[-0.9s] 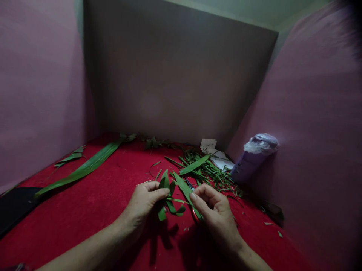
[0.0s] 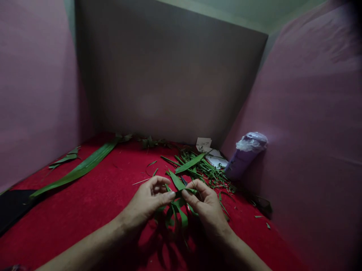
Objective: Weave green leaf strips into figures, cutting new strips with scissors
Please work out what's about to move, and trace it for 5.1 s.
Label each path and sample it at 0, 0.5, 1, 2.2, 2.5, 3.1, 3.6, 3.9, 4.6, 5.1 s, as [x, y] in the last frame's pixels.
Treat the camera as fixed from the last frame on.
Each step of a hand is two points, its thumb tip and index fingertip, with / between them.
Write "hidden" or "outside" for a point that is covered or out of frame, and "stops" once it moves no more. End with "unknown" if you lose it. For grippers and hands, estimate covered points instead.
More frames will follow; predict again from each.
woven green leaf figure: [176, 206] [173, 212] [177, 206] [167, 208] [167, 214] [168, 214] [169, 214] [169, 213] [168, 212] [169, 215]
thin green leaf rib: hidden hidden hidden [177, 199] [170, 209] [174, 201] [178, 210] [173, 202] [175, 192] [177, 194]
left hand: [177, 195]/[170, 186] [174, 209]/[173, 190] [173, 185]/[173, 180] [175, 197]/[164, 204] [176, 200]/[166, 207] [178, 203]/[173, 207] [180, 203]/[175, 207] [181, 203]/[176, 209] [176, 198]/[165, 205] [178, 199]/[166, 208]
right hand: [182, 191]/[188, 195] [184, 188]/[183, 193] [181, 193]/[185, 196] [179, 205]/[176, 200] [177, 209]/[176, 209] [180, 206]/[180, 210] [180, 205]/[182, 210] [179, 201]/[180, 209] [180, 197]/[180, 202] [177, 207]/[183, 212]

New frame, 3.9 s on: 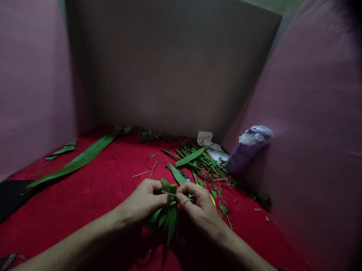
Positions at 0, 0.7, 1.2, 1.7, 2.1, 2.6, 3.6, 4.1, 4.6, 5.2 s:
thin green leaf rib: [173, 194] [174, 185] [177, 187] [179, 190] [178, 191] [178, 198] [179, 188] [179, 194] [178, 201] [177, 198]
left hand: [180, 195]/[175, 201] [176, 191]/[164, 197] [177, 192]/[165, 201] [177, 193]/[168, 200] [176, 193]/[168, 200] [173, 196]/[169, 187] [165, 207]/[171, 202] [174, 200]/[172, 200] [179, 200]/[166, 200] [175, 198]/[166, 198]

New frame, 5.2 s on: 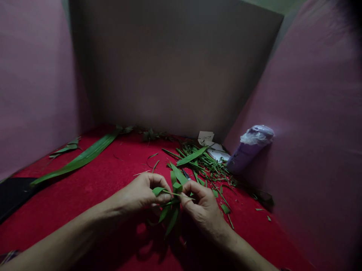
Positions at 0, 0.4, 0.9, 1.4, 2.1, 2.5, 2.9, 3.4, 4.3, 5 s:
thin green leaf rib: [179, 196] [182, 193] [183, 195] [180, 188] [179, 195] [180, 196] [180, 194] [180, 194] [185, 189] [186, 191]
left hand: [177, 196]/[168, 196] [176, 195]/[169, 194] [180, 195]/[168, 194] [174, 187]/[169, 173] [174, 194]/[166, 198] [178, 192]/[170, 197] [177, 192]/[164, 196] [177, 192]/[165, 198] [178, 189]/[173, 195] [180, 189]/[171, 198]

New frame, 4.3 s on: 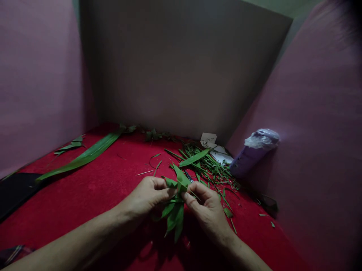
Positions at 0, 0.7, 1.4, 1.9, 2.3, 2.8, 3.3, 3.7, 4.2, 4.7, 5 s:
woven green leaf figure: [176, 202] [176, 201] [176, 200] [178, 202] [177, 202] [177, 203] [178, 202] [176, 201] [169, 194] stops
thin green leaf rib: [189, 190] [190, 193] hidden hidden hidden hidden hidden hidden [176, 203] hidden hidden
left hand: [183, 191]/[176, 197] [185, 190]/[175, 200] [186, 187]/[178, 196] [183, 185]/[171, 198] [183, 186]/[169, 199] [184, 190]/[180, 196] [182, 191]/[179, 197] [185, 190]/[176, 196] [176, 184]/[169, 185] [176, 186]/[166, 192] [175, 186]/[170, 188]
right hand: [184, 193]/[190, 201] [183, 192]/[189, 201] [184, 189]/[188, 199] [183, 191]/[190, 199] [182, 192]/[190, 200] [182, 193]/[187, 200] [183, 191]/[189, 201] [188, 183]/[187, 196] [196, 186]/[197, 202] [197, 183]/[199, 194] [195, 181]/[201, 193]

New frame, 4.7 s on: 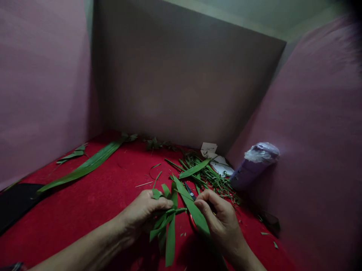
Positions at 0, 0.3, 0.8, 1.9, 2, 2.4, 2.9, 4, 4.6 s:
woven green leaf figure: [169, 213] [168, 214] [168, 218] [168, 216] [170, 222] [174, 233] [174, 233] [167, 185] [153, 167]
scissors with yellow and red handles: [194, 198] [194, 198] [194, 198] [194, 198] [194, 198] [194, 198] [194, 198] [197, 195] [198, 177]
left hand: [176, 203]/[166, 208] [175, 202]/[170, 204] [178, 204]/[165, 210] [176, 205]/[166, 207] [178, 211]/[167, 213] [181, 220]/[174, 219] [181, 222]/[174, 221] [175, 180]/[165, 184] [158, 163]/[152, 163]
right hand: [197, 200]/[199, 211] [195, 198]/[201, 211] [188, 199]/[194, 212] [186, 204]/[180, 209] [184, 205]/[182, 210] [184, 204]/[188, 220] [182, 204]/[187, 221] [208, 210]/[199, 204] [186, 202]/[182, 205]

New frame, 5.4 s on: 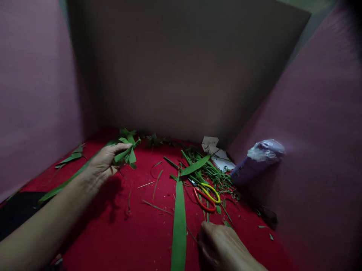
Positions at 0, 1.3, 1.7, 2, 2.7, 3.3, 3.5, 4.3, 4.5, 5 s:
woven green leaf figure: [127, 149] [171, 203] [172, 204] [173, 205] [173, 207] [173, 208] [172, 209] [170, 207] [170, 206] [167, 204]
pale wooden toothpick: [145, 184] [180, 193] [189, 185] [183, 187] hidden hidden hidden [182, 188] [182, 189] [177, 190]
left hand: [130, 148]/[128, 145] [175, 193]/[165, 195] [175, 195]/[166, 199] [175, 193]/[168, 200] [177, 195]/[169, 203] [177, 197]/[171, 203] [176, 196]/[170, 201] [177, 195]/[168, 199] [177, 197]/[169, 201] [174, 194]/[165, 198]
right hand: [205, 238]/[205, 247] [189, 201]/[187, 199] [191, 186]/[190, 188] [185, 188]/[183, 188] [179, 192]/[183, 198] [179, 191]/[183, 200] [179, 191]/[183, 199] [179, 189]/[179, 193] [179, 190]/[180, 194] [181, 188]/[178, 188]

